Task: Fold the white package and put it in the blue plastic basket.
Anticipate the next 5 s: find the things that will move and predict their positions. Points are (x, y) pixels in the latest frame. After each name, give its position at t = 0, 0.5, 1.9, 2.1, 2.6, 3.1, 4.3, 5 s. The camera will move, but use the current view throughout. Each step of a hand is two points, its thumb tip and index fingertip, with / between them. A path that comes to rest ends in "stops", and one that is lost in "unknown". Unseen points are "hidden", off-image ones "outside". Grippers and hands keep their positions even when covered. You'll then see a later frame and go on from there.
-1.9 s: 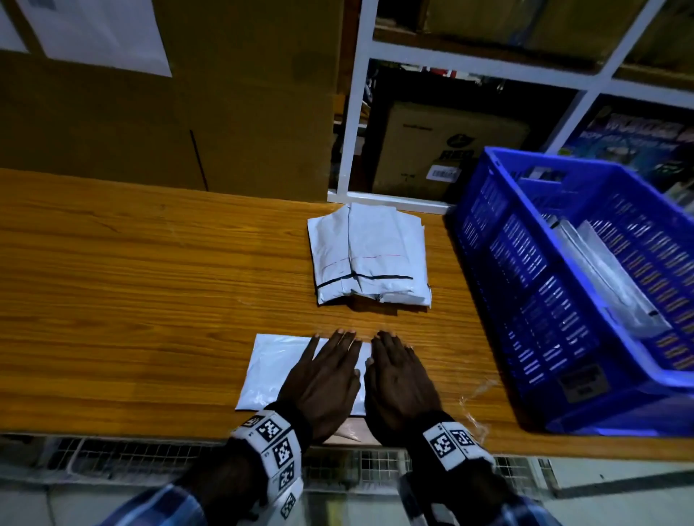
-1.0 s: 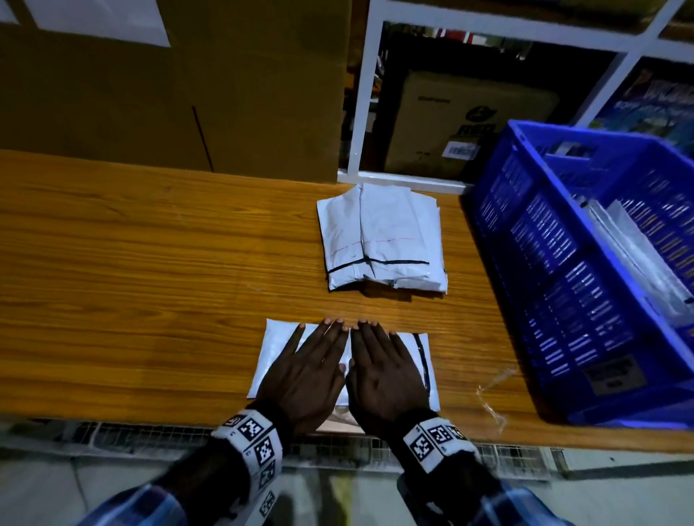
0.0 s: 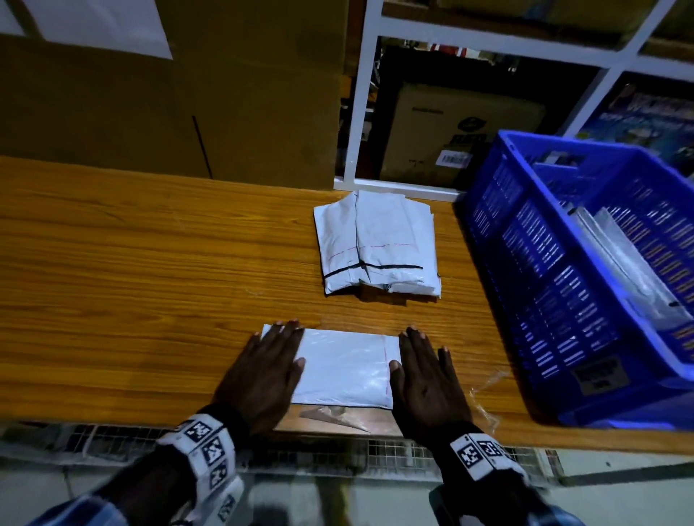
white plastic mailer package: (343, 368) (341, 368) (336, 368) (338, 363) (383, 318) outside (666, 236) (633, 261)
left hand: (305, 359)/(300, 331) (336, 364)/(334, 341) (294, 407)/(299, 352) (282, 399)/(297, 355) (317, 288)/(336, 286) (666, 79)/outside (637, 189)/(646, 192) (627, 207)/(617, 214)
right hand: (397, 365)/(401, 332) (349, 367)/(353, 346) (376, 414)/(381, 359) (381, 401)/(381, 362) (450, 375)/(437, 341) outside outside (674, 279)/(670, 283)

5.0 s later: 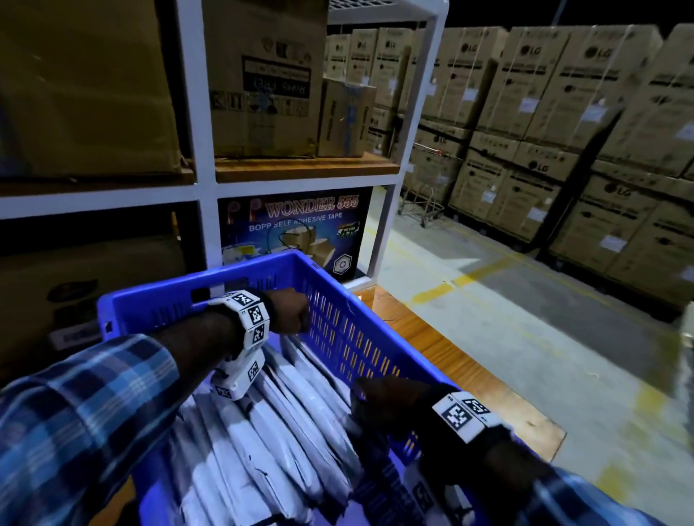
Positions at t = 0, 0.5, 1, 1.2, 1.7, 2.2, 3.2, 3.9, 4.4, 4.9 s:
white plastic mailer package: (327, 382) (353, 424) hidden hidden hidden hidden hidden hidden hidden hidden
left hand: (300, 324)/(297, 330) (265, 282)/(290, 273) unknown
right hand: (355, 405)/(361, 399) (325, 331)/(330, 306) unknown

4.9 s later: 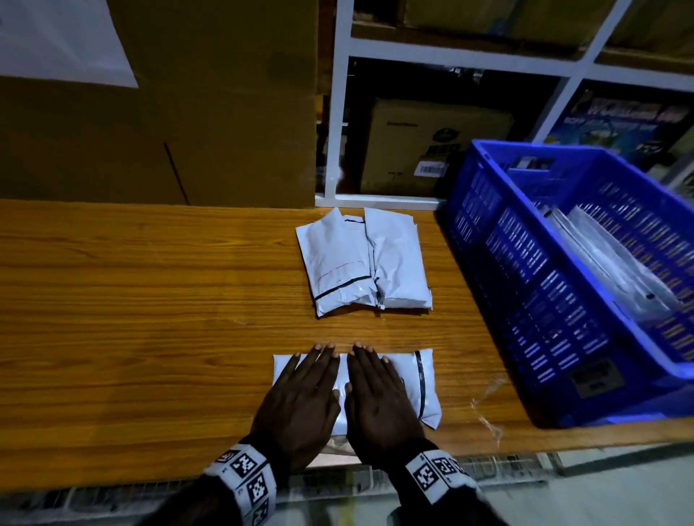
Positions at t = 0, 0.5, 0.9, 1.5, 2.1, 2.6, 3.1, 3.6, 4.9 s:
left hand: (336, 395)/(334, 362) (355, 384)/(351, 362) (356, 388)/(353, 361) (375, 397)/(370, 361) (335, 391)/(333, 361) (326, 387)/(320, 356) (321, 395)/(318, 362) (332, 397)/(336, 359) (339, 380)/(335, 355)
right hand: (350, 387)/(351, 359) (369, 379)/(369, 354) (371, 380)/(368, 348) (392, 377)/(399, 343) (353, 384)/(356, 351) (336, 396)/(342, 356) (335, 390)/(336, 360) (350, 391)/(356, 358) (359, 376)/(361, 352)

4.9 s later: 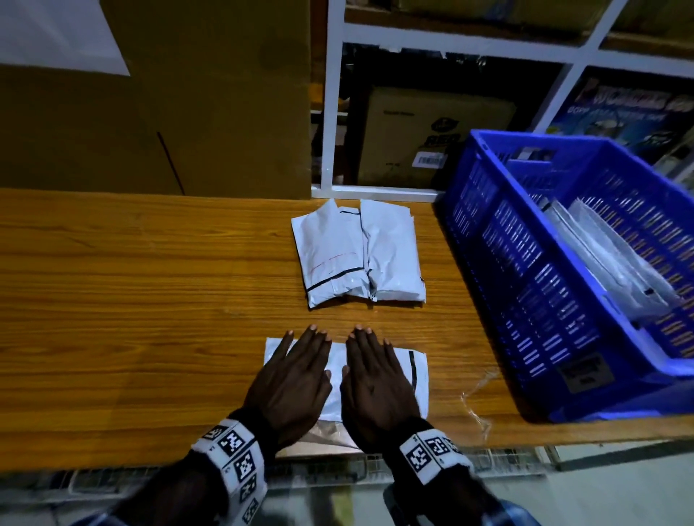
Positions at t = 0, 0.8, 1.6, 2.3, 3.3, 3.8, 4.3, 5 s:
left hand: (328, 371)/(326, 346) (331, 379)/(330, 348) (316, 371)/(313, 343) (293, 373)/(290, 335) (318, 370)/(319, 336) (325, 388)/(325, 349) (298, 411)/(301, 360) (292, 412)/(301, 365)
right hand: (348, 367)/(352, 344) (384, 369)/(394, 337) (347, 367)/(352, 338) (398, 381)/(407, 350) (384, 378)/(392, 344) (368, 391)/(381, 352) (367, 424)/(379, 373) (375, 423)/(373, 377)

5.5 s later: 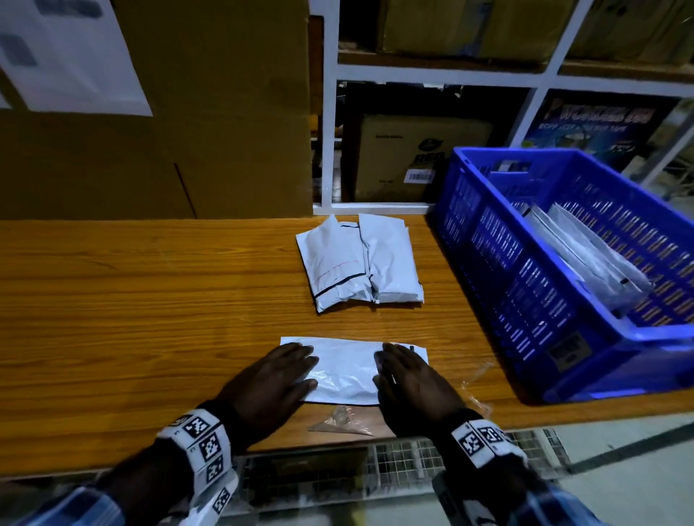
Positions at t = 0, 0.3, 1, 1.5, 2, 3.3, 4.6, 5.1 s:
white plastic mailer package: (350, 371) (347, 372) (337, 381) (342, 390) (323, 367) (335, 373) stops
left hand: (318, 383)/(318, 355) (316, 384)/(322, 332) (296, 405)/(305, 383) (305, 396)/(301, 363) (289, 377)/(279, 346) (292, 374)/(291, 351) (313, 386)/(311, 355) (327, 383)/(326, 355)
right hand: (377, 378)/(377, 357) (377, 381)/(380, 334) (379, 406)/(379, 398) (330, 394)/(329, 374) (295, 382)/(300, 342) (308, 371)/(309, 358) (327, 376)/(328, 355) (341, 378)/(342, 350)

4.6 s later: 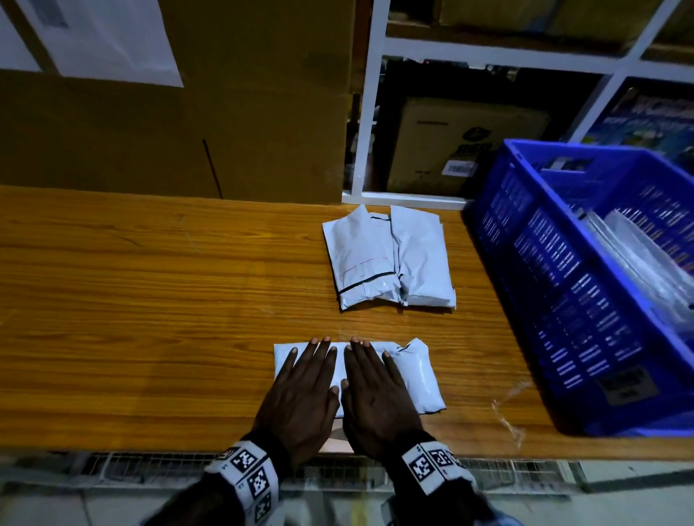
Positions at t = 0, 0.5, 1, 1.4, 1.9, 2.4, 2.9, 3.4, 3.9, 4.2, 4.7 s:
white plastic mailer package: (356, 380) (355, 380) (353, 379) (354, 378) (358, 379) (357, 379) (357, 378) (359, 380) (354, 380) (354, 368) (496, 237)
left hand: (333, 389)/(332, 354) (347, 387)/(347, 356) (373, 383)/(368, 358) (371, 383)/(368, 353) (338, 378)/(337, 349) (316, 372)/(305, 334) (328, 379)/(323, 347) (343, 392)/(344, 358) (304, 421)/(301, 359) (291, 407)/(314, 362) (437, 216)/(443, 204)
right hand: (348, 380)/(349, 356) (363, 384)/(365, 353) (385, 371)/(387, 347) (386, 375)/(390, 342) (349, 382)/(352, 355) (387, 371)/(396, 336) (373, 379)/(378, 348) (353, 394)/(355, 361) (387, 422)/(391, 366) (403, 416)/(397, 374) (614, 297)/(597, 265)

